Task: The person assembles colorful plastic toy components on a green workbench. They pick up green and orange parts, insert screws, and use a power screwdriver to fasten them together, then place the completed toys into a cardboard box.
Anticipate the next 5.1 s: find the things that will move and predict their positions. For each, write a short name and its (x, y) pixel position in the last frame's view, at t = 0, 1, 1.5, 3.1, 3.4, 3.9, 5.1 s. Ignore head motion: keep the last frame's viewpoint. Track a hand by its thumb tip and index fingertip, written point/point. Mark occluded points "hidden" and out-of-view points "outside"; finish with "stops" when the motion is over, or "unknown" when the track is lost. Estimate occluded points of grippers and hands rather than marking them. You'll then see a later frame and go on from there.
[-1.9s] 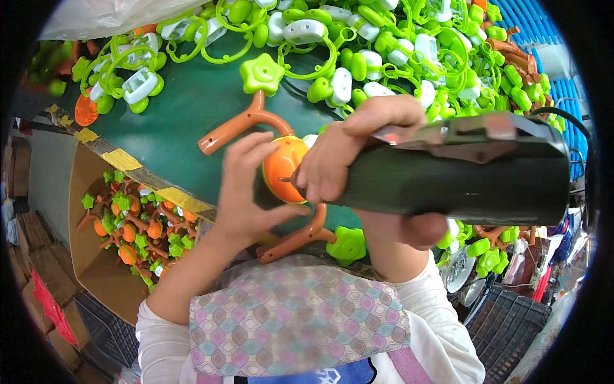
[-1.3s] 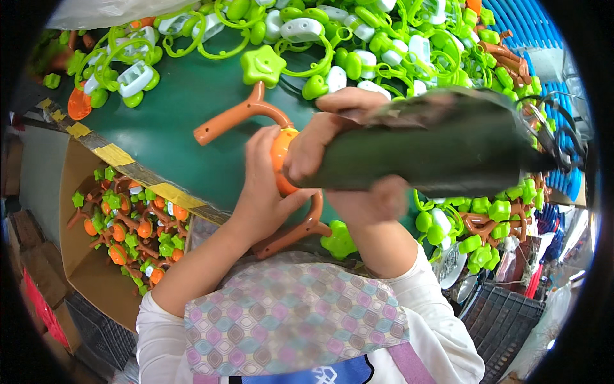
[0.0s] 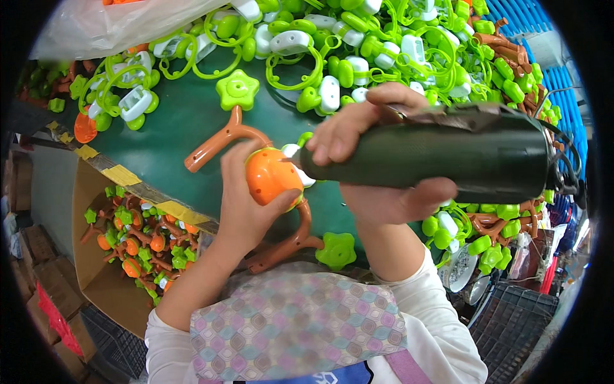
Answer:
dark green power screwdriver: (427, 154) (463, 137) (470, 177) stops
assembled orange toy with branch handles: (274, 178) (276, 177) (197, 153) hidden hidden hidden hidden
green ring with white cap and leaves: hidden hidden hidden (265, 154) (264, 156) (266, 138) (256, 153)
brown branch handle with green star: hidden hidden hidden (74, 81) (70, 82) (195, 184) (189, 179)
left hand: (292, 193)/(257, 143) (291, 186)/(263, 145) (148, 140)/(172, 121) (82, 75)/(77, 89) (50, 104)/(58, 100) (162, 177)/(167, 149) (247, 198)/(258, 188)
right hand: (469, 208)/(355, 76) (496, 172)/(420, 70) (475, 165)/(466, 152) (272, 203)/(264, 192) (270, 201)/(262, 189) (259, 176)/(266, 168) outside

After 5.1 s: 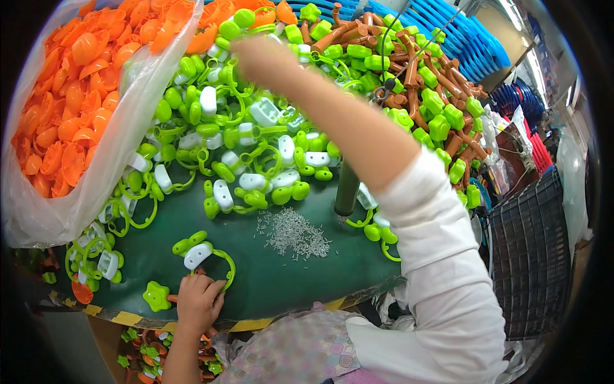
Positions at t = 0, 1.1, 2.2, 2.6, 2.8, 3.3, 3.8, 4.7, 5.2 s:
brown branch handle with green star: (176, 300) (167, 302) (167, 302) (167, 302) (177, 295) (169, 295) stops
brown branch handle with green star: hidden (216, 221) (244, 315) (268, 280) (278, 263) (256, 259) (245, 263) (246, 280) (246, 280)
orange half shell: hidden hidden hidden hidden hidden hidden hidden (210, 261) (209, 282)
left hand: (222, 295)/(223, 285) (196, 267)/(180, 238) (216, 298)/(205, 282) (236, 287)/(219, 270) (226, 290)/(220, 282) (220, 300)/(215, 291) (64, 147)/(58, 139) (206, 299)/(198, 284) (211, 312)/(204, 309)
right hand: (243, 64)/(234, 58) (274, 227)/(251, 212) (228, 317)/(220, 306) (247, 272)/(234, 258) (254, 259)/(243, 246) (229, 255)/(222, 243) (228, 258)/(213, 242) (249, 274)/(233, 273) (250, 289)/(232, 282)

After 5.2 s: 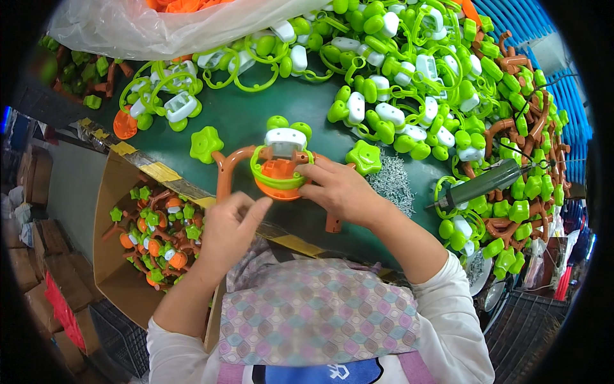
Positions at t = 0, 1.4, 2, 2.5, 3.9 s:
brown branch handle with green star: (225, 167) (212, 171) (209, 169) (212, 169) (216, 168)
brown branch handle with green star: (335, 197) (332, 192) (333, 185) (324, 175) (322, 168)
left hand: (264, 210)/(255, 204) (271, 186)/(264, 158) (273, 182)/(263, 154) (268, 176)/(261, 155) (275, 172)/(268, 151)
right hand: (318, 209)/(306, 192) (285, 156)/(274, 108) (271, 148)/(278, 116) (280, 34)/(280, 17) (281, 103)/(298, 33)

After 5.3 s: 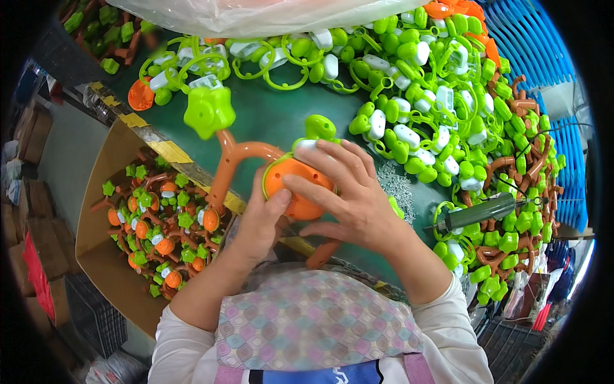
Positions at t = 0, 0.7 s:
green ring with white cap and leaves: (301, 158) (327, 192)
brown branch handle with green star: (231, 156) (286, 136)
left hand: (290, 190)/(284, 158) (307, 176)/(303, 167)
right hand: (307, 224)/(303, 180) (320, 205)/(308, 153)

